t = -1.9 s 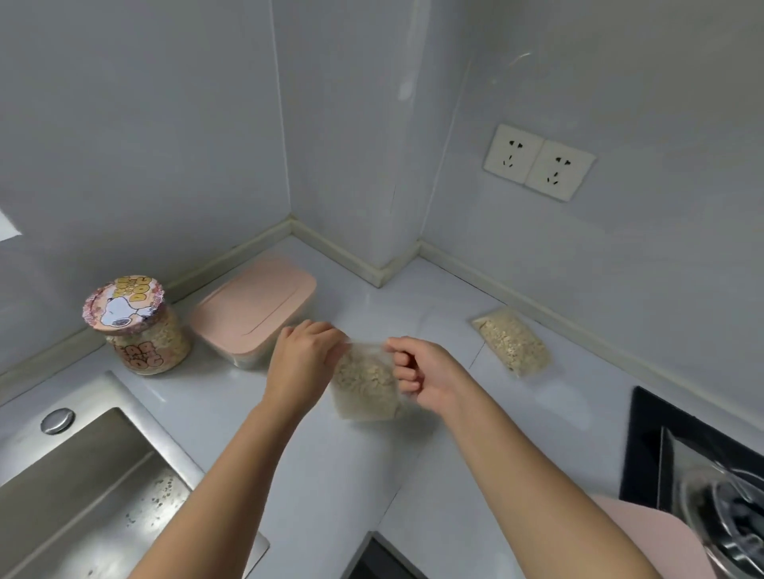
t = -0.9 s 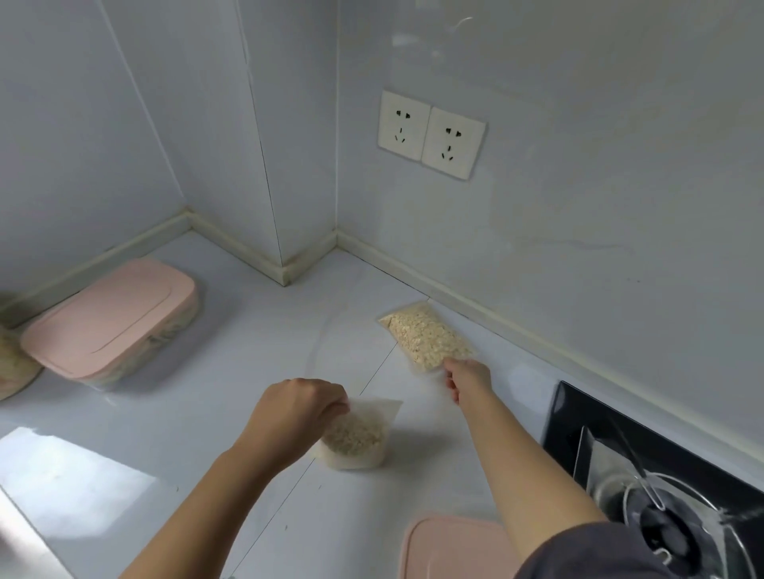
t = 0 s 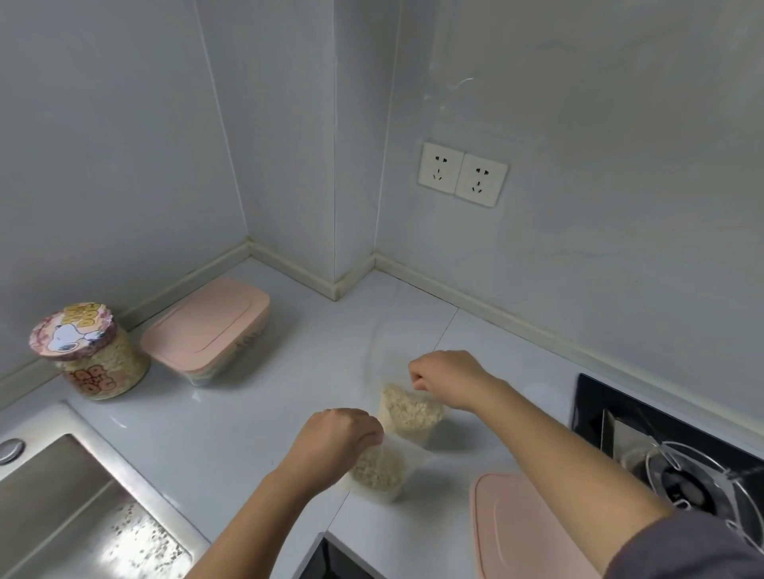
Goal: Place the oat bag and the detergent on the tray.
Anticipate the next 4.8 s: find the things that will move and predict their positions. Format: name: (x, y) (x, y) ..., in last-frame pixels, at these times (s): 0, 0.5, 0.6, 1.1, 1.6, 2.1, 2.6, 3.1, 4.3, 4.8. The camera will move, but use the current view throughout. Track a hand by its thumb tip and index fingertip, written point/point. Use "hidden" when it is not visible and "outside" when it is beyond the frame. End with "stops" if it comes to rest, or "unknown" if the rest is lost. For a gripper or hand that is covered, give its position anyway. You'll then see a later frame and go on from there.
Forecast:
clear zip bag of oats: (382, 467) (377, 458) (378, 454) (375, 453) (372, 457) (367, 463) (373, 435) outside hidden hidden
clear zip bag of oats: (409, 408) (401, 416) (400, 415) (392, 415) (384, 416) (377, 417) hidden hidden hidden hidden
left hand: (375, 428)/(373, 443) (375, 423)/(371, 426) (376, 416)/(374, 419) (374, 406)/(369, 419) (362, 407)/(359, 417) (349, 428)/(348, 429) (365, 378)/(362, 389) (565, 427)/(572, 443) unknown
right hand: (425, 376)/(421, 385) (399, 397)/(398, 404) (403, 398)/(398, 404) (409, 413)/(411, 418) (407, 415)/(405, 404) (408, 433)/(410, 436) (433, 401)/(427, 408) (664, 494)/(633, 456) unknown

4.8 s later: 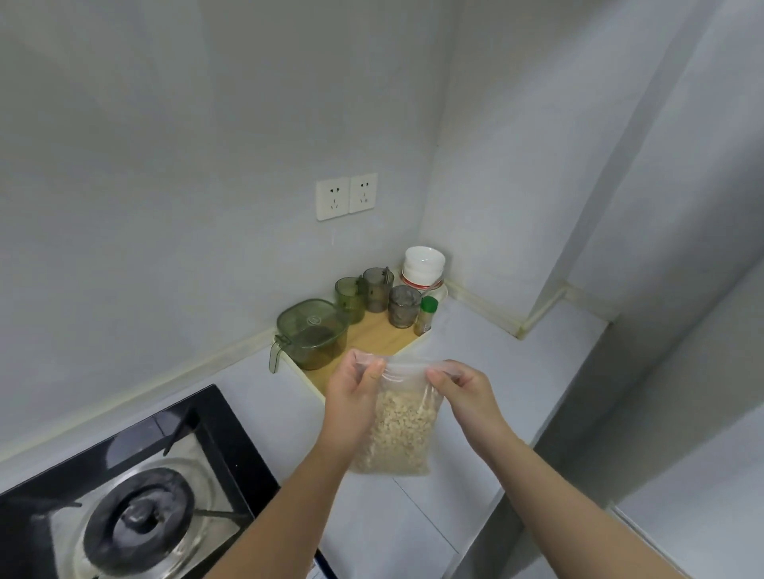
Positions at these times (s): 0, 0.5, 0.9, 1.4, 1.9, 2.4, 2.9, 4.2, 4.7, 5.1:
clear zip bag of oats: (398, 420) (394, 372) (269, 487) hidden hidden hidden hidden hidden hidden outside
left hand: (379, 360)/(381, 371) (361, 338)/(363, 349) (214, 449)/(198, 463) unknown
right hand: (427, 373)/(422, 385) (400, 329)/(394, 334) (236, 415)/(239, 432) unknown

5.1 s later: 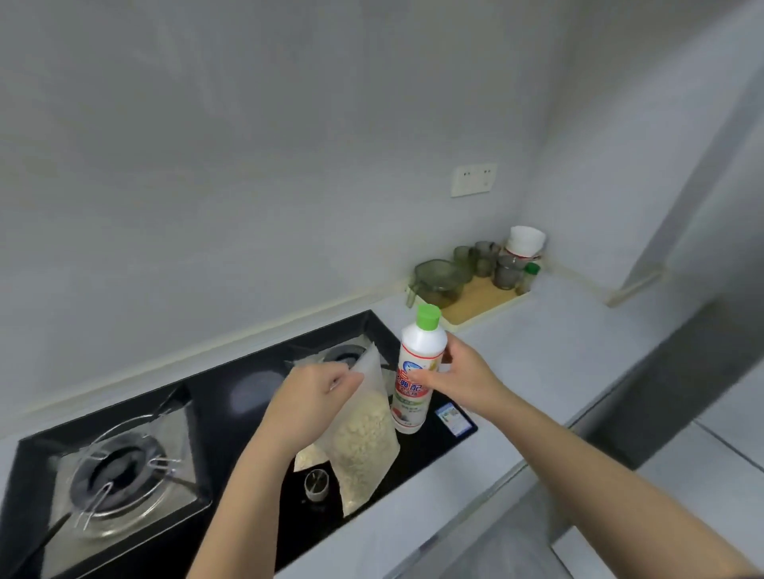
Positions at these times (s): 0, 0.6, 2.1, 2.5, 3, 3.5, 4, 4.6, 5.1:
clear zip bag of oats: (362, 436) (553, 330) (602, 298) (574, 304) (559, 307) (550, 308) (508, 276) (498, 268) (502, 268)
clear zip bag of oats: (310, 456) (533, 336) hidden hidden hidden (552, 281) (507, 252) (494, 240) (496, 239)
white detergent bottle with green cap: (417, 370) (591, 320) (677, 294) stops
left hand: (356, 370)/(327, 397) (529, 300)/(518, 311) (592, 286)/(579, 291) (575, 291)/(555, 294) (548, 311)/(523, 295) (553, 333)/(539, 311) (504, 299)/(492, 286) (498, 281)/(481, 281) (497, 294)/(478, 286)
right hand: (407, 374)/(416, 340) (584, 318)/(590, 303) (655, 305)/(675, 316) (595, 320)/(586, 302) (564, 333)/(545, 309) (561, 341)/(543, 322) (512, 292)/(502, 273) (499, 279)/(490, 274) (511, 286)/(505, 279)

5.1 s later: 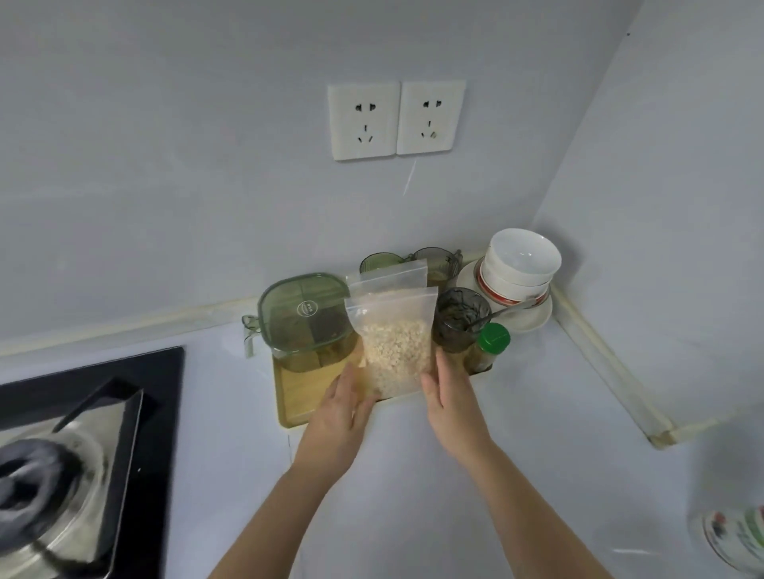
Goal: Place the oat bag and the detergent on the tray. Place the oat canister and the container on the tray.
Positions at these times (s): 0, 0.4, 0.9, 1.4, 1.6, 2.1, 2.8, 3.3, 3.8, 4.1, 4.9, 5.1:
left hand: (372, 390)/(353, 356) outside unknown
right hand: (423, 370)/(428, 343) (261, 536)/(238, 520) unknown

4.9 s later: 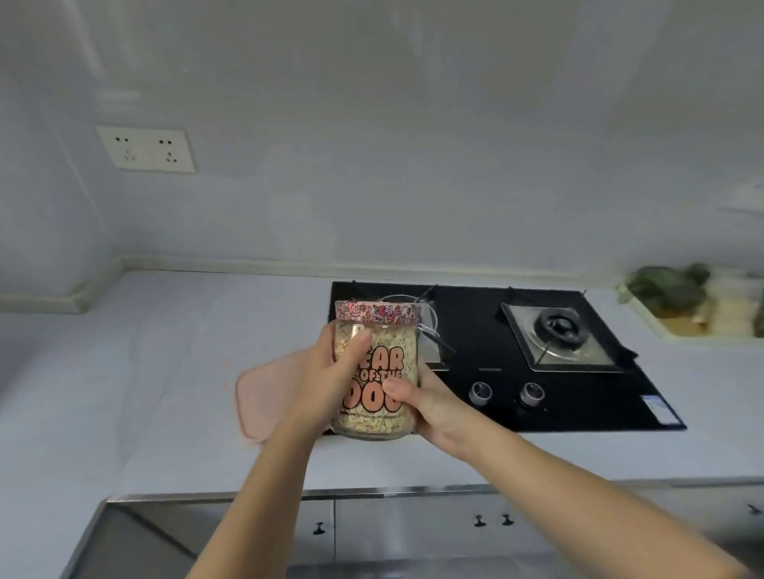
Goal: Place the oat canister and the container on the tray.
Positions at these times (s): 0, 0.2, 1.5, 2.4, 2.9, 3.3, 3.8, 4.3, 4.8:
glass oat canister with Snoopy lid: (376, 370) (501, 398) outside outside outside outside stops
left hand: (373, 328)/(363, 320) (512, 355)/(489, 345) outside outside outside outside outside outside outside
right hand: (375, 390)/(372, 353) (516, 426)/(489, 382) outside outside outside outside outside outside outside

